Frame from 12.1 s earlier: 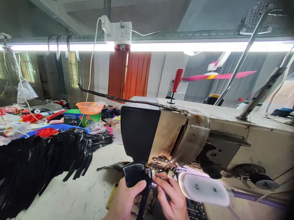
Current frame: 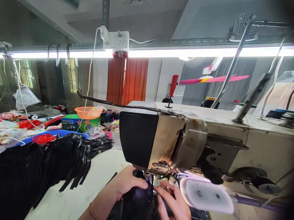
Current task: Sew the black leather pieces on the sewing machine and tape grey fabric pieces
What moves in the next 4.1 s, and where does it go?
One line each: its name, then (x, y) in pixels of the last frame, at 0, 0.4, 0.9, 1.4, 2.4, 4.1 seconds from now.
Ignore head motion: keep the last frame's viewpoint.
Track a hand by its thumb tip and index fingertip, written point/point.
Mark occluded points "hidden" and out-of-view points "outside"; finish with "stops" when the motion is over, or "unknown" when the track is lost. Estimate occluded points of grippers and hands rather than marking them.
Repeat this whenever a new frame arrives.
black leather piece: (137, 202) (135, 202) (135, 201) (135, 202) (138, 199) (142, 184)
left hand: (146, 188)/(150, 178) (147, 188)/(151, 176) (147, 186)/(152, 176) (147, 190)/(151, 177) (153, 174)/(153, 162) unknown

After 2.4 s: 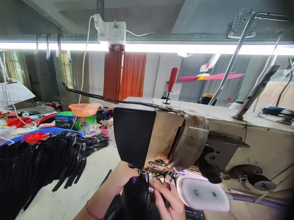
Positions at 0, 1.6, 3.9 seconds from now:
black leather piece: (134, 197) (138, 181) (142, 186)

